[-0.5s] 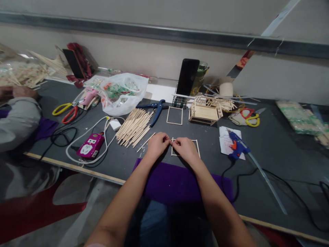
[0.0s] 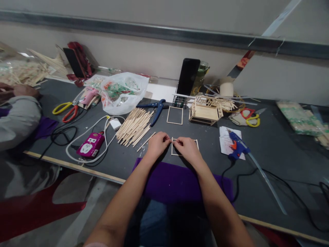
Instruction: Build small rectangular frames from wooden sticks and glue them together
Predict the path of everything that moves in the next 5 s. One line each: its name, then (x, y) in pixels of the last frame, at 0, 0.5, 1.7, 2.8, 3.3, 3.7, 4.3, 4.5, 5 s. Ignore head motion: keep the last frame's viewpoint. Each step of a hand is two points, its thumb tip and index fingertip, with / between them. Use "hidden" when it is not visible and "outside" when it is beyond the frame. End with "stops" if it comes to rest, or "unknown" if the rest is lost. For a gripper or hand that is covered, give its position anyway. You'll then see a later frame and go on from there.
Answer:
short wooden stick: (198, 146) (198, 146) (198, 146) (199, 149) (200, 149) (201, 150) (203, 150) (204, 150) (206, 149)
right hand: (174, 141)/(174, 147) (176, 142)/(172, 141) (244, 191)/(242, 196) (198, 144)/(199, 151) (198, 145)/(198, 151) (198, 144)/(198, 151) (184, 144)/(179, 141) (181, 143)/(176, 141) (182, 148)/(178, 147)

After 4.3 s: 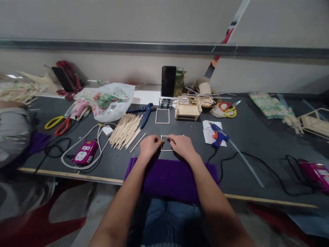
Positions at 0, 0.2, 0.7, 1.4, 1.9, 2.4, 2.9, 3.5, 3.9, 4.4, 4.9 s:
left hand: (163, 140)/(159, 144) (162, 141)/(159, 144) (163, 141)/(160, 145) (162, 140)/(160, 144) (163, 140)/(160, 144) (163, 139)/(161, 144) (163, 140)/(161, 144) (161, 131)/(160, 136) (178, 134)/(179, 135) (173, 138)/(178, 137) (174, 138)/(179, 138)
right hand: (172, 141)/(168, 139) (170, 141)/(166, 139) (171, 145)/(167, 144) (168, 150)/(168, 151) (168, 150)/(168, 151) (168, 150)/(168, 151) (168, 149)/(168, 151) (191, 133)/(190, 134) (189, 137)/(190, 140) (185, 139)/(186, 142) (185, 140)/(186, 142)

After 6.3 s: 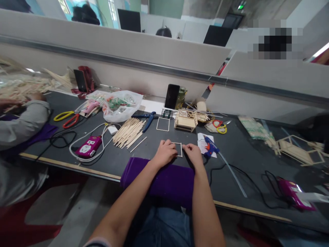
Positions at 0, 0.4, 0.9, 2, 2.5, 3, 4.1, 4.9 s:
short wooden stick: (181, 150) (182, 150) (182, 150) (190, 148) (190, 147) (190, 147) (182, 149) (183, 149)
left hand: (178, 155)/(176, 155) (178, 155)/(176, 156) (178, 155)/(176, 157) (172, 143)/(171, 133) (177, 152)/(179, 144) stops
right hand: (183, 144)/(185, 151) (182, 145)/(184, 152) (182, 145)/(184, 151) (188, 148)/(189, 149) (189, 148)/(189, 150) (190, 149)/(189, 150) (182, 146)/(182, 149) (183, 147)/(182, 149)

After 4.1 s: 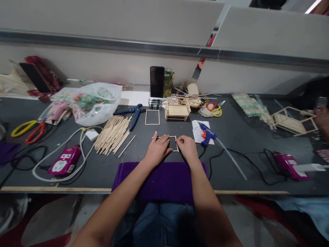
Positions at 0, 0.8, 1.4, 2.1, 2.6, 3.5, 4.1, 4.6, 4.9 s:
right hand: (176, 140)/(176, 143) (177, 140)/(176, 143) (177, 140)/(176, 143) (177, 140)/(176, 143) (177, 140)/(176, 143) (190, 140)/(189, 143) (202, 138)/(205, 142) (207, 140)/(208, 139) (209, 140)/(210, 139)

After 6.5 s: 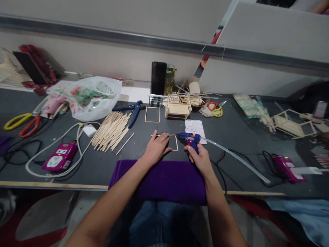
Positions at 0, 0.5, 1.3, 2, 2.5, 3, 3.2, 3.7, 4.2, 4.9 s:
blue hot glue gun: (192, 139) (190, 139) (191, 140) (195, 138) (197, 143) (197, 154) stops
right hand: (188, 145)/(187, 145) (187, 146)/(187, 146) (187, 146)/(188, 145) (191, 144)/(191, 144) (194, 151)/(193, 151) (195, 162)/(194, 163) stops

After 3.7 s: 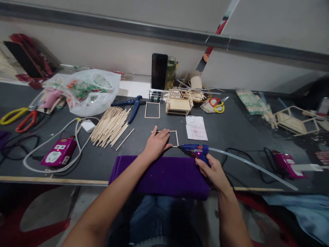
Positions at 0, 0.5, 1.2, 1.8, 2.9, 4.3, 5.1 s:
blue hot glue gun: (198, 150) (197, 150) (198, 151) (199, 151) (199, 151) (205, 148) (209, 134)
right hand: (196, 159)/(195, 157) (196, 159)/(195, 157) (196, 159)/(196, 158) (196, 159)/(195, 157) (196, 159)/(195, 157) (202, 155)/(199, 156) (206, 136)/(211, 140)

